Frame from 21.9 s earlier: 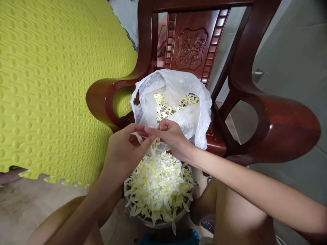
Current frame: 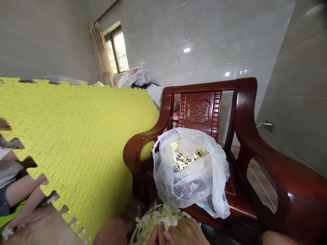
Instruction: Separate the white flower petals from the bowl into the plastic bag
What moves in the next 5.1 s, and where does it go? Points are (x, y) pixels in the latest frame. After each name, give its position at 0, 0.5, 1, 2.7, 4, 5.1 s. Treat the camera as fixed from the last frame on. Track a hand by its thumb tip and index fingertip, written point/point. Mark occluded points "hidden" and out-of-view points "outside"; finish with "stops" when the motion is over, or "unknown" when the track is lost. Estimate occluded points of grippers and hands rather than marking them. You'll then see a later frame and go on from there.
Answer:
white fabric flower petal piece: hidden hidden hidden hidden (192, 226) (191, 210)

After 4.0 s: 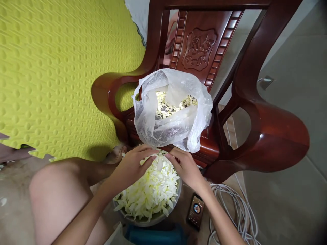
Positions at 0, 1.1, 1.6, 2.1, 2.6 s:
white fabric flower petal piece: (160, 160) (161, 148) (159, 157) (153, 151) (153, 150)
left hand: (153, 157)/(158, 156) (162, 166)/(162, 154) (158, 156)/(160, 157) (156, 150)/(155, 156) (158, 151)/(154, 153)
right hand: (166, 155)/(171, 164) (161, 152)/(158, 158) (161, 158)/(158, 159) (160, 154)/(156, 151) (163, 154)/(157, 146)

